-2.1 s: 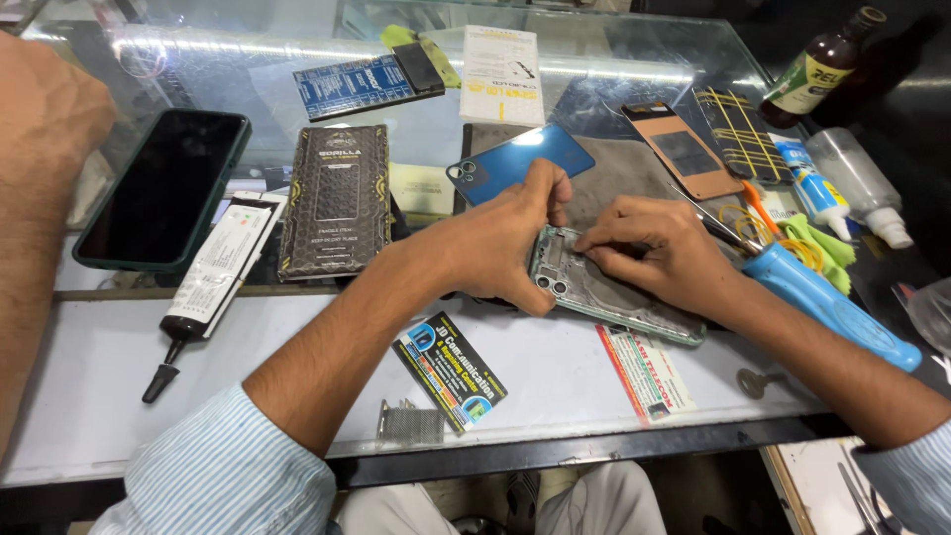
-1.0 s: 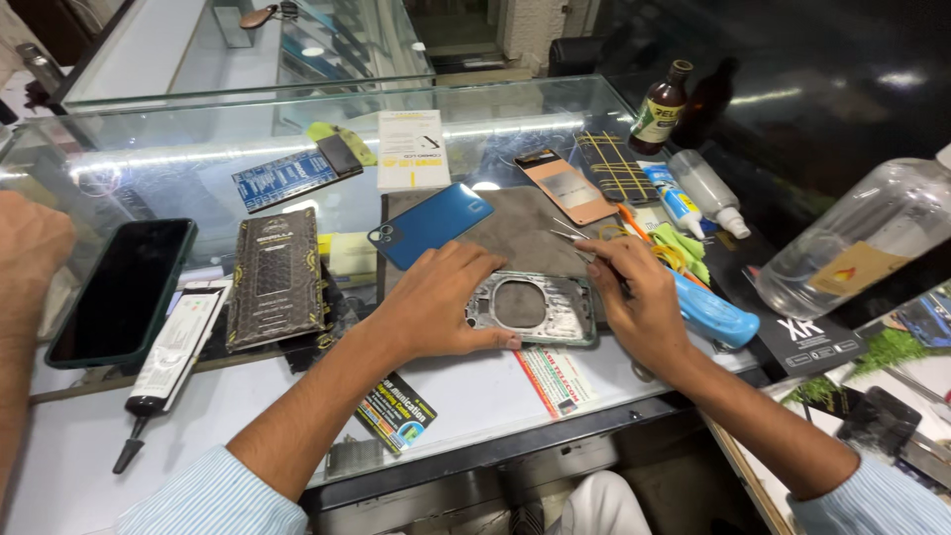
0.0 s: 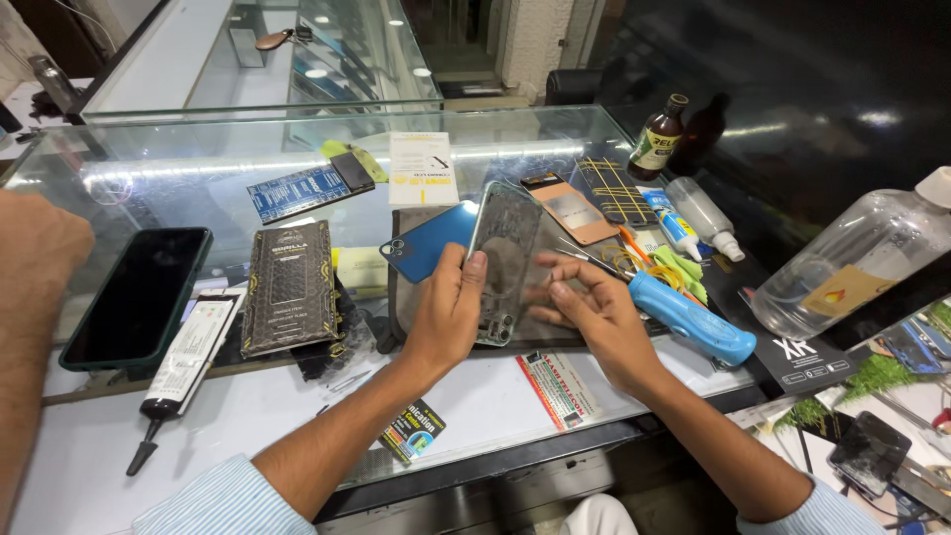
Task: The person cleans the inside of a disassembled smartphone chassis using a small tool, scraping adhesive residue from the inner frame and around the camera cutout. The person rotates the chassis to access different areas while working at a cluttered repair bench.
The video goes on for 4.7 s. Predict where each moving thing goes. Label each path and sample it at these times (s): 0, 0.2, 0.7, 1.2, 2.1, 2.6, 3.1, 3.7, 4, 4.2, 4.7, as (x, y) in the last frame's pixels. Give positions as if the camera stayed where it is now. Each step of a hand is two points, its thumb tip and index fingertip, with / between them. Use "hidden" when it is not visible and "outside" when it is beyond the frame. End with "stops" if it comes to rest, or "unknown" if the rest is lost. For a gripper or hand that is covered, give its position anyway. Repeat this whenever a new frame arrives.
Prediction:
disassembled smartphone chassis: (501, 263) (525, 275) (546, 318) (539, 332) stops
small thin metal scraping tool: (565, 259) (538, 252) (515, 300) (495, 312) (475, 325) (476, 315) (478, 330) (480, 347) (474, 339) stops
left hand: (481, 255)/(476, 280) (489, 260)/(496, 283) (501, 354)/(496, 256) (488, 372)/(484, 284) (466, 368)/(478, 288) (466, 367)/(474, 290) (461, 362)/(479, 284) stops
right hand: (557, 288)/(548, 288) (554, 270)/(546, 273) (526, 301)/(526, 306) (512, 319)/(501, 308) (492, 328)/(481, 319) (492, 321)/(481, 313) (493, 333)/(479, 326) (495, 344)/(479, 341) (487, 341)/(477, 333) stops

